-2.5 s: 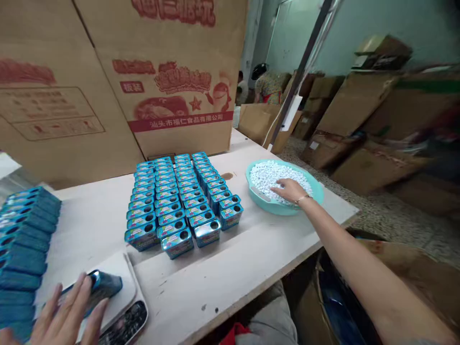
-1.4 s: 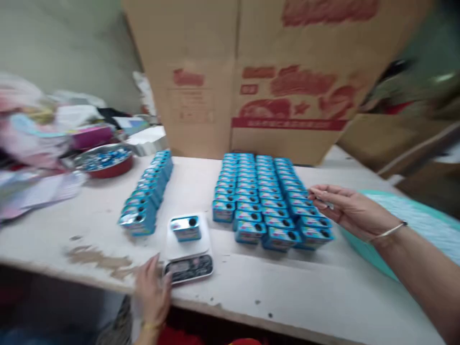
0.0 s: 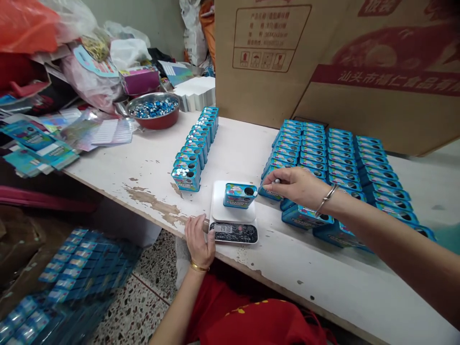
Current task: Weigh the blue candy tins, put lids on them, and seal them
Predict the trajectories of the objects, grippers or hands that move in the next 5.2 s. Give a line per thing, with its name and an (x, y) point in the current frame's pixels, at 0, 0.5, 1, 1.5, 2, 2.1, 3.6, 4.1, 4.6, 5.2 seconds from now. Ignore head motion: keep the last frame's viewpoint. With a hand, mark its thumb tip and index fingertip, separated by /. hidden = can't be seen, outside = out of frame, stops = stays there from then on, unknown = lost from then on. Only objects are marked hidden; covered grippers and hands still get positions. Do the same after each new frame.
handful of white candies: (277, 181) (254, 184) hidden hidden hidden hidden hidden hidden hidden hidden
handful of white candies: hidden hidden hidden hidden hidden hidden hidden hidden outside (259, 184)
left hand: (211, 230)/(205, 216) (213, 229)/(206, 215) (215, 228)/(207, 215) (214, 229)/(207, 215) (214, 231)/(205, 215) (215, 231)/(206, 215) (269, 241)/(270, 239) (272, 241)/(271, 242) (254, 188)/(253, 181) (220, 228)/(213, 216)
right hand: (265, 187)/(265, 190) (248, 189)/(244, 189) (248, 178)/(237, 176) (252, 181)/(238, 169) (250, 173)/(240, 168) (248, 171)/(240, 163) unknown

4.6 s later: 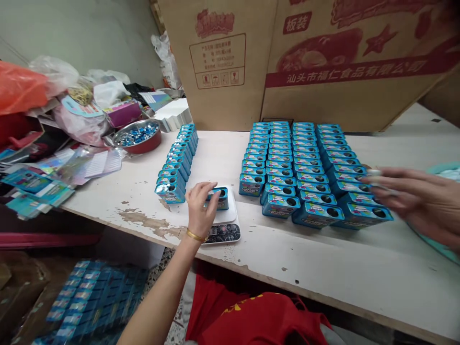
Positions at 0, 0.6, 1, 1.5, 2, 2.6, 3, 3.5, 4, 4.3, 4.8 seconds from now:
blue candy tin: (218, 198) (218, 198) (218, 198) (218, 198) (218, 198) (218, 198) (218, 199) (220, 209) (210, 197) stops
handful of white candies: (374, 173) (226, 187) (221, 190) hidden hidden hidden (240, 224) (240, 218) (261, 239) (263, 246) hidden
left hand: (218, 192)/(218, 186) (204, 234)/(197, 224) (203, 236)/(192, 226) (203, 235)/(193, 225) (199, 236)/(193, 224) (199, 232)/(189, 220) (220, 206)/(217, 193) (216, 212)/(216, 201) (211, 204)/(206, 188) (182, 209)/(188, 206) (183, 216)/(188, 216)
right hand: (351, 164)/(344, 176) (226, 189)/(218, 191) (221, 191)/(218, 196) (220, 183)/(217, 184) (240, 202)/(237, 196) (245, 213)/(247, 217) (242, 206)/(236, 213) (240, 204)/(237, 209) (254, 226)/(254, 227) (257, 231)/(254, 235) (242, 214)/(241, 220)

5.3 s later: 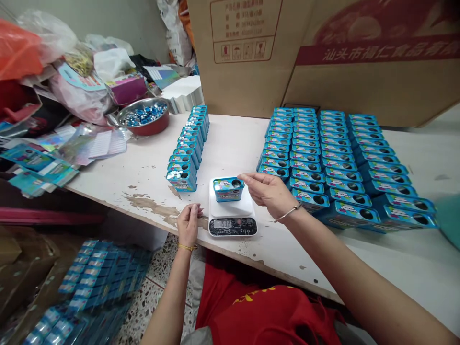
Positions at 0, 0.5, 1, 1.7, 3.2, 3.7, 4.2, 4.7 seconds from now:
blue candy tin: (229, 190) (229, 190) (229, 190) (229, 190) (233, 183) (270, 182) stops
blue candy tin: (181, 181) (181, 181) (181, 181) (181, 181) (181, 181) (181, 181) (180, 179) (227, 184)
handful of white candies: hidden hidden (280, 240) (280, 242) hidden hidden hidden (285, 251)
left hand: (195, 206)/(200, 207) (197, 206)/(201, 207) (217, 203)/(208, 186) (193, 207)/(193, 203) (244, 195)/(239, 172) (279, 189)/(286, 175) (183, 184)/(181, 181) (228, 187)/(226, 185)
right hand: (242, 177)/(239, 181) (272, 216)/(264, 222) (271, 219)/(262, 225) (270, 221)/(262, 225) (281, 229)/(269, 235) (281, 231)/(268, 237) (277, 234)/(263, 240) (277, 239)/(278, 237)

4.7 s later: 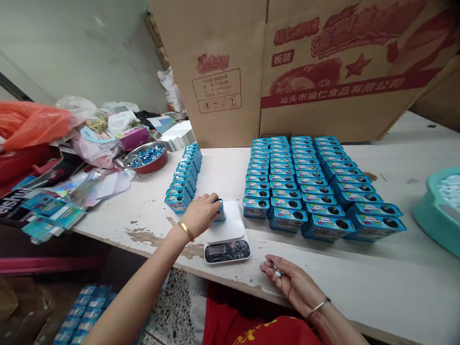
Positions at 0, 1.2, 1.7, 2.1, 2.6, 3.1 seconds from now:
handful of white candies: (277, 272) (257, 226) (230, 231) (235, 229) (241, 226) (259, 237)
left hand: (218, 213)/(217, 211) (199, 241)/(200, 240) (218, 222)/(207, 200) (217, 219)/(224, 210) (218, 218)/(220, 209) (217, 217)/(209, 200)
right hand: (268, 260)/(269, 258) (244, 227)/(244, 228) (229, 219)/(222, 224) unknown

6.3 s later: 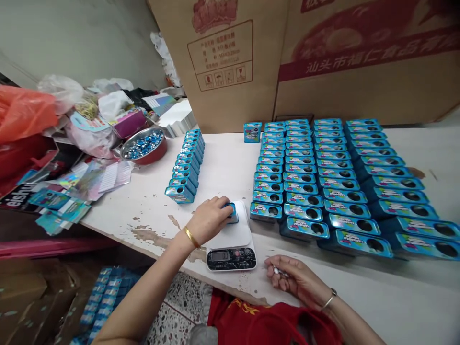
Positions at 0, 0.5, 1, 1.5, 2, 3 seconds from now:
handful of white candies: (279, 272) (283, 264) (259, 229) (232, 209) hidden hidden
left hand: (235, 218)/(232, 218) (197, 218)/(195, 214) (196, 227)/(196, 225) (194, 230)/(195, 229) (199, 231)/(199, 230) (200, 228)/(199, 217)
right hand: (270, 261)/(268, 265) (272, 263)/(268, 261) (244, 233)/(243, 233) (231, 211)/(224, 211) (224, 202)/(222, 204) (224, 206)/(214, 203)

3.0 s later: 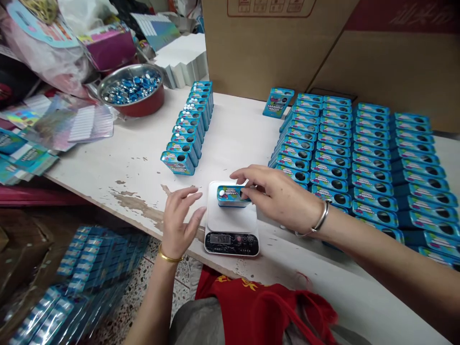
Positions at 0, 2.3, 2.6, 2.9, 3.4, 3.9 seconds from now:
handful of white candies: hidden hidden (405, 205) (253, 188) hidden hidden
left hand: (205, 209)/(205, 196) (293, 235)/(300, 233) (250, 193)/(252, 182) (217, 208)/(216, 200) (210, 212)/(210, 207) (197, 209)/(197, 206)

